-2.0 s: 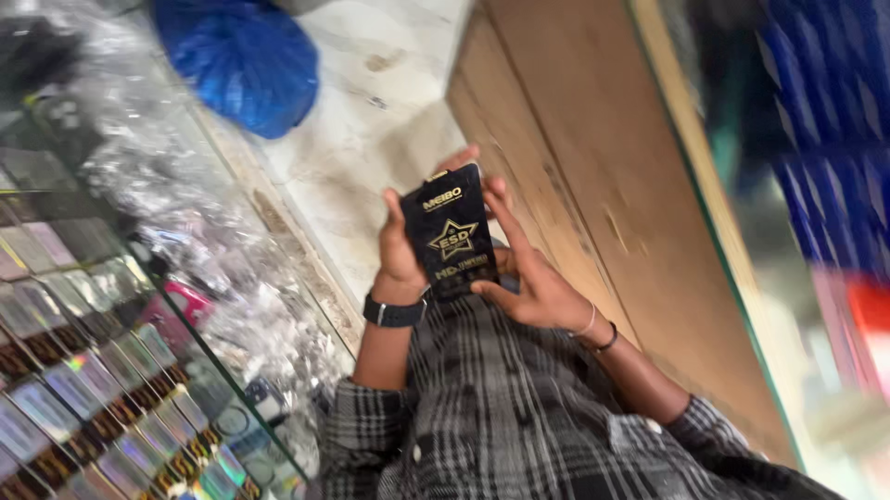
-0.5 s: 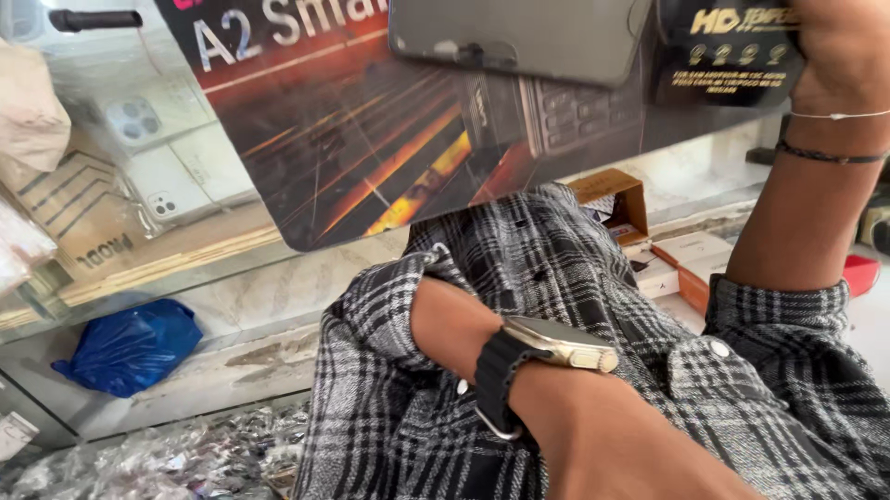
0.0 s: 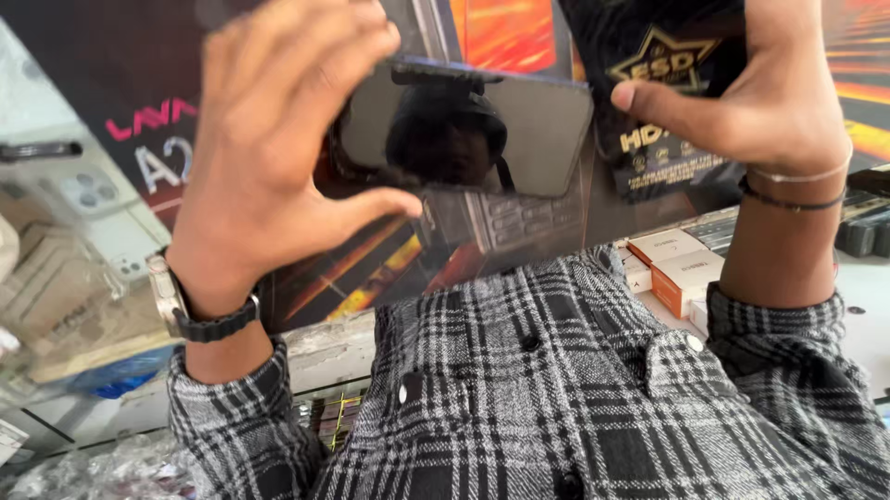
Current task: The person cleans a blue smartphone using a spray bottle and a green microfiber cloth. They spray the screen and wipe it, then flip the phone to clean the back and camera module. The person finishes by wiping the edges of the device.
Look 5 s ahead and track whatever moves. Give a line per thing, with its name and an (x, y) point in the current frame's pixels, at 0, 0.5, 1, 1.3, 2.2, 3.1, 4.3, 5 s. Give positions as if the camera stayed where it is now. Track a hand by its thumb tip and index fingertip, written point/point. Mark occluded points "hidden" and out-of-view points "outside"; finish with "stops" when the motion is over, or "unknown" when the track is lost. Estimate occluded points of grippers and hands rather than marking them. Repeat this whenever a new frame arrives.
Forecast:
blue smartphone: (459, 131) (445, 156) (453, 146) (447, 144) (437, 131) (445, 106) (427, 164) (427, 164)
black and gold MEIBO tempered glass sheet: (661, 69) (663, 80) (688, 88) (693, 92) (637, 105) (648, 36) outside (464, 9)
cracked clear screen protector: (459, 132) (445, 159) (453, 149) (447, 146) (437, 133) (458, 99) (427, 164) (427, 164)
left hand: (427, 215)/(395, 42) (408, 201)/(388, 55) (406, 181)/(389, 59) (402, 181)/(393, 54) (380, 192)/(366, 63) (446, 174)/(382, 55) (349, 1)/outside (363, 40)/outside
right hand: (625, 94)/(658, 33) (631, 107)/(653, 82) (642, 121)/(668, 103) (651, 134)/(682, 125) (594, 123)/(615, 92) (658, 75)/(697, 22) (579, 26)/outside (559, 39)/outside

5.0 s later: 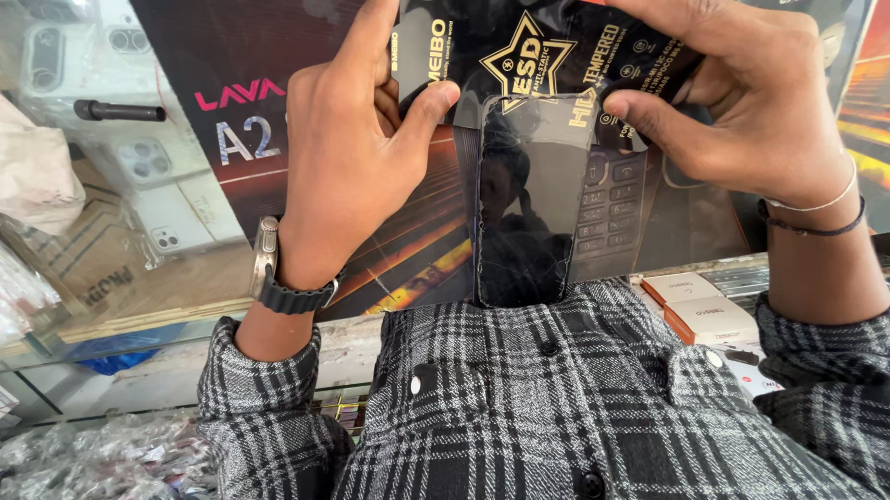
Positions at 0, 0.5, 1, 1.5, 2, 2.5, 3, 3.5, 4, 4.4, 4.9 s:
black and gold MEIBO tempered glass sheet: (542, 67) (527, 67) (532, 77) (509, 81) (509, 76) (497, 94) (497, 103) (495, 108) (496, 118) (497, 131) (500, 153)
cracked clear screen protector: (533, 200) (533, 200) (533, 200) (533, 200) (533, 200) (533, 200) (533, 200) (533, 200) (533, 200) (533, 200) (512, 171)
left hand: (449, 85)/outside (448, 126)/(406, 10) (455, 133)/(418, 10) (433, 139)/(401, 9) (431, 134)/outside (422, 141)/(394, 19) (425, 152)/(398, 42) (421, 157)/(396, 52) (423, 165)/(391, 57) (425, 174)/(397, 74) (426, 198)/(397, 115)
right hand: (620, 96)/(618, 6) (623, 76)/outside (621, 90)/outside (603, 106)/(621, 7) (602, 102)/(612, 9) (582, 114)/(589, 25) (579, 118)/(584, 31) (576, 130)/(583, 44) (574, 140)/(588, 60) (573, 154)/(583, 75) (577, 172)/(591, 93)

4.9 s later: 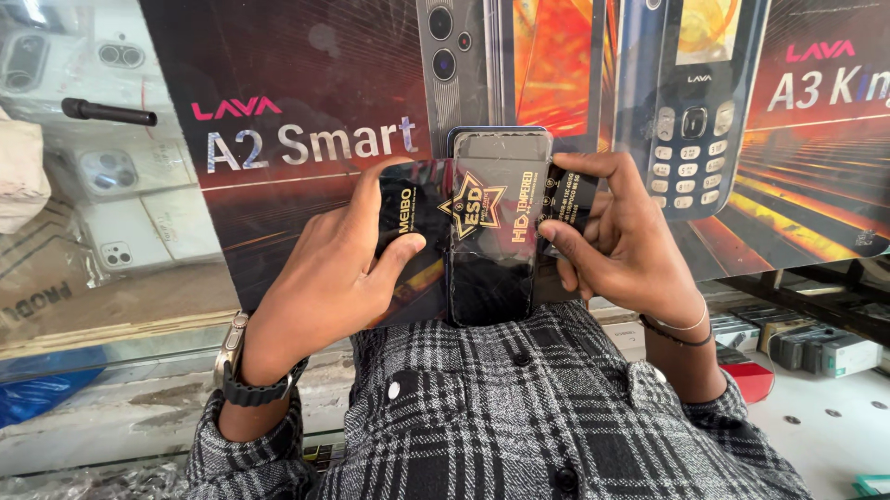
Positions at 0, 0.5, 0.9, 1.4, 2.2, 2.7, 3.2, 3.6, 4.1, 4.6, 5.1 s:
blue smartphone: (495, 225) (495, 225) (495, 225) (495, 225) (495, 225) (495, 225) (513, 181) (487, 182) (469, 160) stops
black and gold MEIBO tempered glass sheet: (484, 206) (484, 221) (486, 234) (491, 254) (495, 283) (613, 152) (718, 108) (670, 47) stops
cracked clear screen protector: (498, 225) (501, 232) (506, 217) (505, 196) (493, 187) (572, 160) (755, 96) (813, 178) stops
left hand: (417, 239)/(399, 165) (421, 255)/(397, 183) (425, 259)/(413, 182) (432, 272)/(418, 194) (437, 301)/(418, 236) (488, 233)/(420, 154) (544, 291)/(513, 153) (462, 257)/(496, 170) (554, 370)/(532, 319) (612, 330)/(616, 291) (588, 427)/(576, 360)
right hand: (549, 229)/(564, 165) (547, 247)/(563, 185) (552, 251)/(567, 191) (554, 262)/(567, 199) (552, 280)/(557, 219) (660, 163)/(704, 136) (771, 142)/(847, 158) (713, 228)/(800, 213) (514, 239)/(542, 209) (546, 240)/(578, 233) (490, 203)/(493, 169)

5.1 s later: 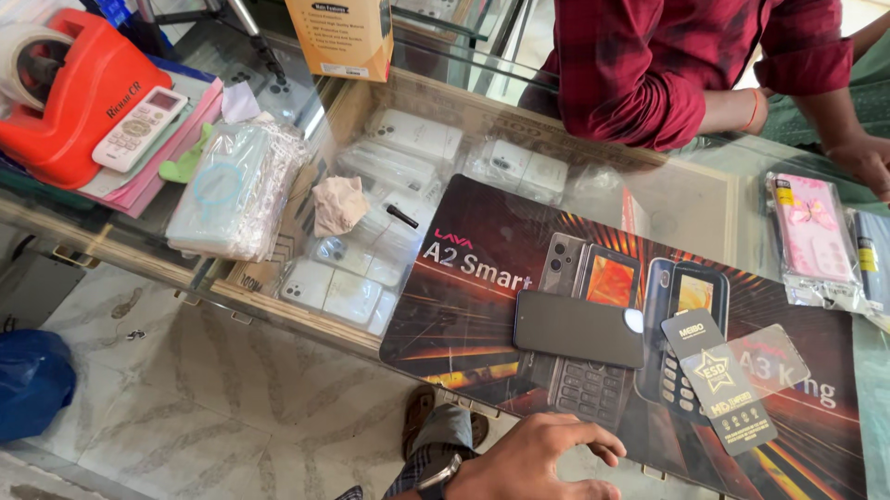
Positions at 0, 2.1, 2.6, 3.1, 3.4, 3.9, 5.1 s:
blue smartphone: (578, 329) (578, 329) (578, 329) (578, 329) (578, 329) (578, 329) (571, 352)
clear spray bottle: hidden hidden (542, 358) (537, 360) (553, 365) (603, 485) (584, 387)
green microfiber cloth: (186, 158) (186, 158) (183, 198) (346, 248) (475, 288) (510, 370) (540, 251)
left hand: (611, 498)/(612, 460) (406, 383)/(397, 365) (190, 268)/(203, 244) unknown

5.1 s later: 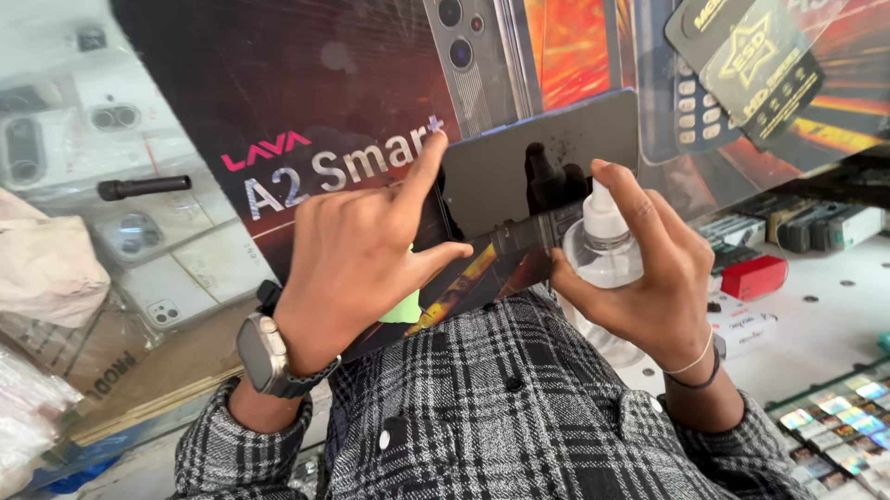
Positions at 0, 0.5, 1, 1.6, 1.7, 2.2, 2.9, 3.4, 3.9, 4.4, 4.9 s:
blue smartphone: (540, 164) (542, 157) (542, 157) (542, 157) (542, 157) (542, 157) (542, 157) (542, 157) (542, 157) (542, 157) (501, 170)
clear spray bottle: (606, 271) (592, 261) (581, 273) (648, 265) (652, 263) (654, 262) (634, 254) (684, 151) outside stops
green microfiber cloth: (403, 303) (361, 273) (383, 287) (406, 252) (403, 244) (382, 230) (362, 203) (352, 210) (342, 236) (429, 263) (586, 201)
left hand: (464, 258)/(435, 129) (422, 216)/(388, 165) (438, 218)/(408, 171) (450, 246)/(415, 184) (439, 240)/(402, 174) (376, 197)/(362, 158) (342, 156)/(309, 136) (340, 162)/(323, 143) (366, 211)/(350, 165) (434, 256)/(440, 204) (454, 249)/(441, 127)
right hand: (563, 250)/(604, 160) (556, 253)/(589, 176) (540, 269)/(562, 202) (602, 228)/(670, 150) (605, 228)/(674, 153) (603, 227)/(661, 153) (583, 243)/(619, 171) (679, 121)/(776, 43) (565, 45)/outside (468, 285)/(486, 264) (558, 178)/(579, 166)

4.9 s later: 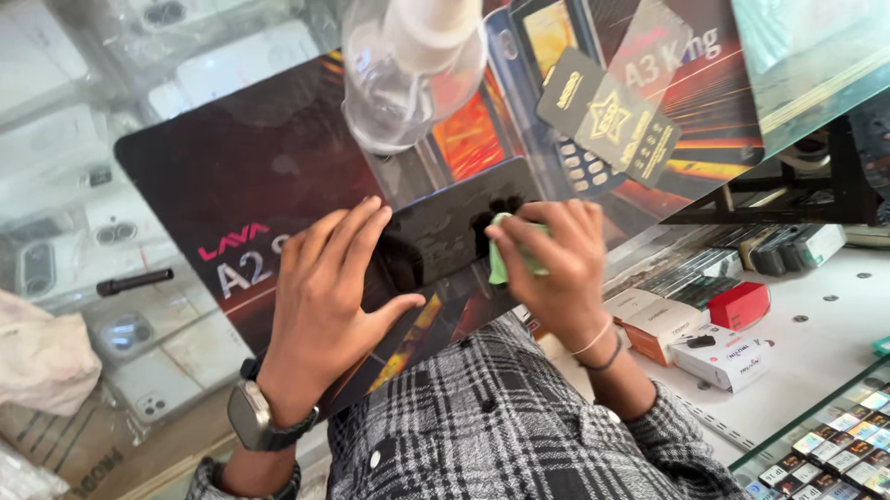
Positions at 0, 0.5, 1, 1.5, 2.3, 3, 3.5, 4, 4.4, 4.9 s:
blue smartphone: (452, 229) (460, 222) (469, 209) (470, 211) (471, 211) (480, 204) (468, 201) (456, 201) (454, 193) (451, 199)
green microfiber cloth: (512, 247) (513, 203) (495, 170) (490, 171) (518, 161) (479, 181) (398, 236) (377, 225) (385, 246) (517, 167)
left hand: (417, 305)/(385, 205) (420, 296)/(382, 193) (425, 288)/(396, 195) (434, 285)/(392, 192) (438, 284)/(400, 205) (433, 279)/(402, 211) (424, 294)/(380, 208) (410, 285)/(354, 220) (408, 273)/(357, 223) (421, 278)/(352, 189)
right hand: (494, 230)/(508, 218) (508, 218)/(489, 180) (495, 196)/(474, 161) (490, 197)/(469, 164) (524, 181)/(502, 150) (490, 203)/(459, 179) (428, 262)/(392, 248) (411, 243)/(375, 233) (412, 268)/(377, 248) (505, 173)/(490, 162)

